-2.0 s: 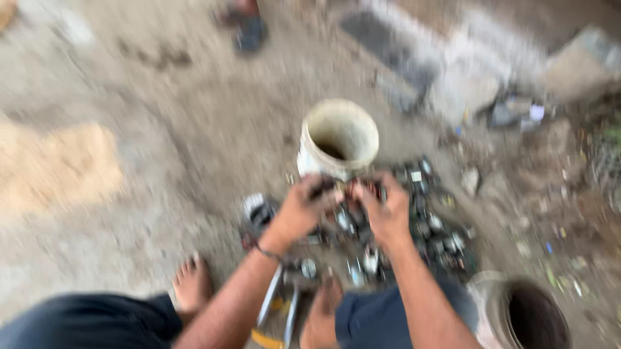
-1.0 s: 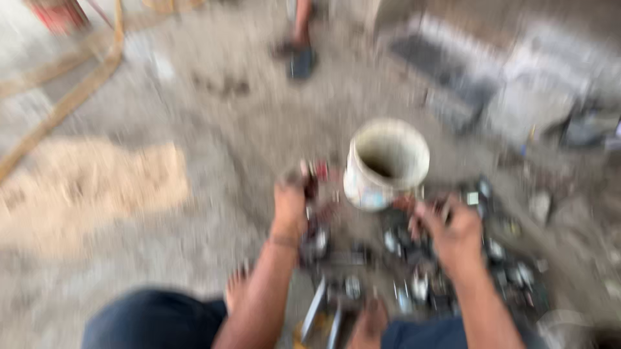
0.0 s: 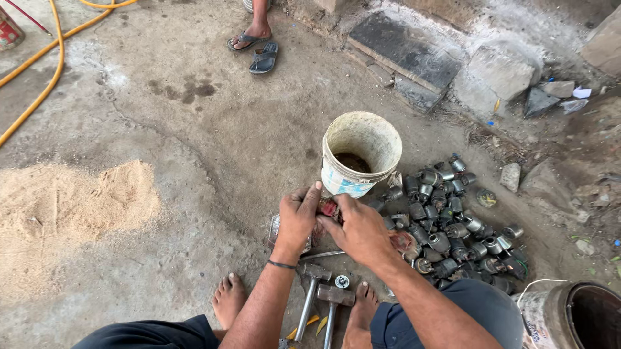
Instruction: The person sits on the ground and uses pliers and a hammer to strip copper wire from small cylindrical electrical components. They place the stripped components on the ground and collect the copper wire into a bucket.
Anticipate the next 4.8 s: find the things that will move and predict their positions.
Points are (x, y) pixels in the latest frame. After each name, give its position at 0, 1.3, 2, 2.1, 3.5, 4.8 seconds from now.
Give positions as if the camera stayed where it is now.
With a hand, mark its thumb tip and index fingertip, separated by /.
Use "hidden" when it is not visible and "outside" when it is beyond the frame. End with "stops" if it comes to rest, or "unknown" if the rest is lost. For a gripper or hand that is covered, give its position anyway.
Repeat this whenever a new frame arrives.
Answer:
small cylindrical coil wound with red copper wire: (328, 207) (286, 240) (294, 236) (297, 240) (302, 237) (302, 243)
smaller hammer with steel handle: (310, 296) (310, 296) (328, 284) (333, 283) (352, 296) (310, 238)
tangle of loose red copper wire: (400, 242) (300, 252) (314, 246) (318, 246) (321, 256) (309, 260)
left hand: (318, 186)/(324, 200) (283, 242)/(277, 237) (294, 236)/(287, 234) (294, 245)/(286, 239) (301, 246)/(294, 243) (294, 255)/(294, 247)
right hand: (321, 220)/(337, 201) (313, 278)/(327, 274) (323, 294)/(332, 297) (329, 292)/(338, 293) (366, 317)/(375, 294) (319, 263)/(329, 270)

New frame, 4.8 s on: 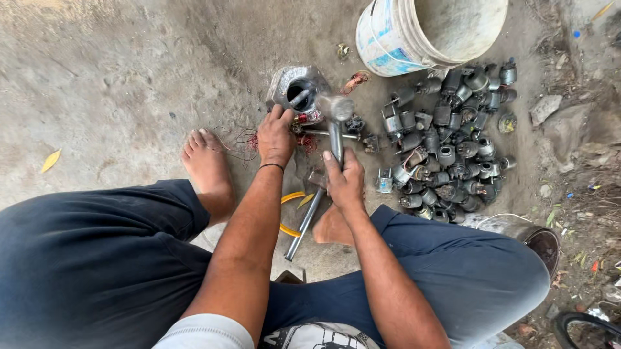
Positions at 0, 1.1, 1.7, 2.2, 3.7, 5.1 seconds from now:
small cylindrical coil wound with red copper wire: (303, 118) (300, 122) (300, 125) (297, 119) (295, 118) (403, 130)
smaller hammer with steel handle: (335, 128) (338, 123) (358, 130) (354, 122) (334, 120) (309, 210)
tangle of loose red copper wire: (306, 142) (308, 143) (312, 145) (307, 145) (306, 139) (372, 160)
left hand: (288, 129)/(292, 121) (288, 125)/(288, 118) (300, 135)/(290, 134) (294, 128)/(291, 129) (289, 128)/(285, 121) (367, 98)/(372, 87)
right hand: (328, 157)/(333, 166) (325, 143)/(327, 149) (335, 141)/(334, 155) (331, 139)/(333, 155) (318, 143)/(328, 157) (386, 147)/(405, 116)

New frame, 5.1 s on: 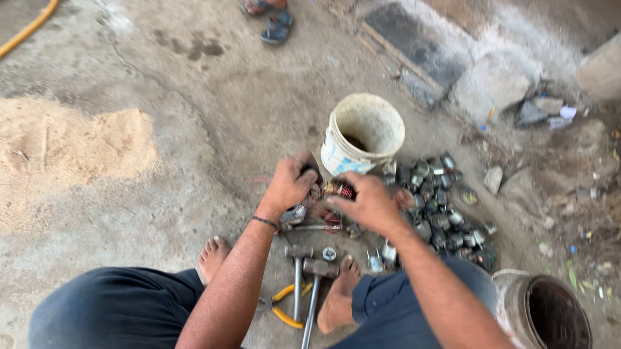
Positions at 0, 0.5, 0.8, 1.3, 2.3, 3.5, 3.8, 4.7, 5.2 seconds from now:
small cylindrical coil wound with red copper wire: (340, 190) (368, 182) (364, 188) (353, 187) (351, 188) (224, 156) (280, 147) (349, 188) (350, 194)
tangle of loose red copper wire: (328, 215) (347, 207) (345, 208) (359, 226) (357, 230) (319, 228) (330, 198) (361, 217) (351, 226)
left hand: (312, 177)/(314, 171) (330, 183)/(345, 163) (355, 183)/(357, 176) (345, 174)/(347, 178) (345, 170)/(343, 176) (200, 145)/(217, 145) (267, 143)/(278, 147) (354, 181)/(347, 164) (361, 197)/(357, 172)
right hand: (331, 203)/(339, 182) (354, 192)/(368, 173) (349, 194)/(365, 174) (347, 200)/(362, 180) (349, 200)/(356, 182) (367, 210)/(367, 209) (374, 205)/(376, 210) (365, 200)/(378, 188) (390, 190)/(402, 175)

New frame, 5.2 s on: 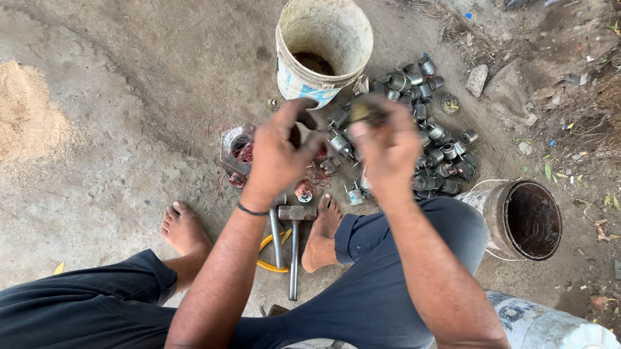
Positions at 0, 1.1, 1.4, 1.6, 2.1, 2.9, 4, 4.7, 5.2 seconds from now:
small cylindrical coil wound with red copper wire: (309, 136) (303, 121) (292, 119) (261, 109) (276, 120) (323, 122) (323, 136) (323, 146) (296, 125)
tangle of loose red copper wire: (315, 174) (326, 152) (306, 165) (294, 152) (274, 139) (311, 167) (323, 162) (298, 178) (299, 158)
left hand: (323, 136)/(311, 106) (299, 121)/(295, 124) (283, 108)/(288, 114) (237, 90)/(249, 98) (249, 94)/(242, 109) (315, 138)/(305, 124) (303, 140)/(305, 129) (308, 151)/(315, 135) (282, 118)/(284, 110)
right hand: (356, 122)/(370, 99) (310, 142)/(314, 133) (301, 140)/(311, 140) (303, 150)/(316, 153) (306, 147)/(317, 118) (330, 136)/(333, 130) (340, 131)/(332, 133) (337, 149)/(334, 139) (319, 171)/(316, 161)

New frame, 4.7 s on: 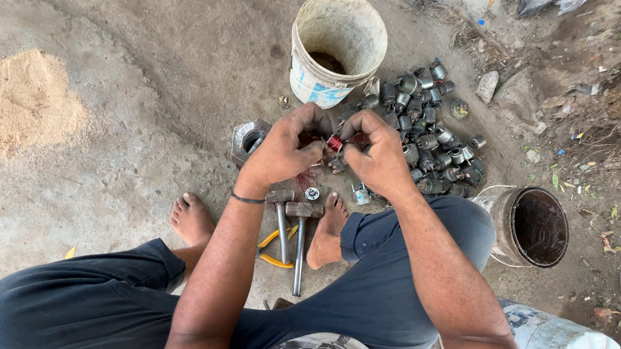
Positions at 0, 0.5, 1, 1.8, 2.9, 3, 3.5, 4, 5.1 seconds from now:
small cylindrical coil wound with red copper wire: (335, 143) (309, 121) (325, 129) (324, 130) (342, 122) (345, 122) (351, 127) (341, 138) (342, 127)
tangle of loose red copper wire: (309, 174) (310, 154) (325, 158) (308, 156) (323, 157) (317, 156) (337, 157) (331, 168) (318, 165)
left hand: (320, 147)/(328, 132) (296, 114)/(298, 106) (315, 135)/(319, 111) (314, 138)/(327, 116) (333, 132)/(320, 134) (327, 131)/(314, 132) (333, 137)/(333, 122) (329, 135)/(330, 126) (323, 144)/(321, 136)
right hand: (348, 147)/(346, 137) (329, 168)/(327, 158) (329, 145)/(333, 143) (334, 135)/(332, 120) (334, 124)/(339, 111) (337, 128)/(339, 113) (346, 138)/(351, 121) (339, 148)/(349, 139) (336, 139)/(342, 117)

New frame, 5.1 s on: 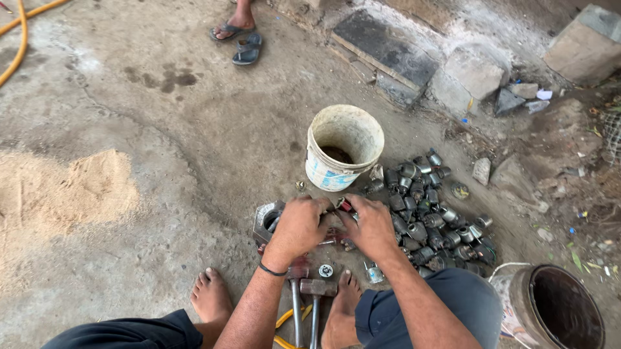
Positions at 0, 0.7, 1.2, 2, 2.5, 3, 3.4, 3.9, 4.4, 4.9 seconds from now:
small cylindrical coil wound with red copper wire: (344, 205) (335, 209) (340, 206) (348, 202) (347, 203) (346, 203) (351, 198) (316, 223) (332, 210) (346, 196)
tangle of loose red copper wire: (325, 238) (323, 241) (330, 238) (342, 233) (334, 236) (326, 239) (329, 233) (300, 236) (309, 246) (341, 241)
left hand: (329, 219)/(327, 212) (322, 209)/(320, 205) (333, 209)/(327, 211) (329, 220)/(332, 202) (338, 207)/(332, 209) (311, 200)/(302, 193) (328, 195)/(319, 199) (297, 180)/(291, 190) (296, 194)/(285, 185) (343, 208)/(328, 214)
right hand: (340, 214)/(345, 196) (333, 220)/(336, 207) (331, 226)/(332, 224) (342, 208)/(352, 193) (337, 223)/(335, 213) (336, 205)/(347, 192) (345, 209)/(349, 199) (315, 232)/(318, 213) (326, 220)/(331, 200) (351, 203)/(349, 189)

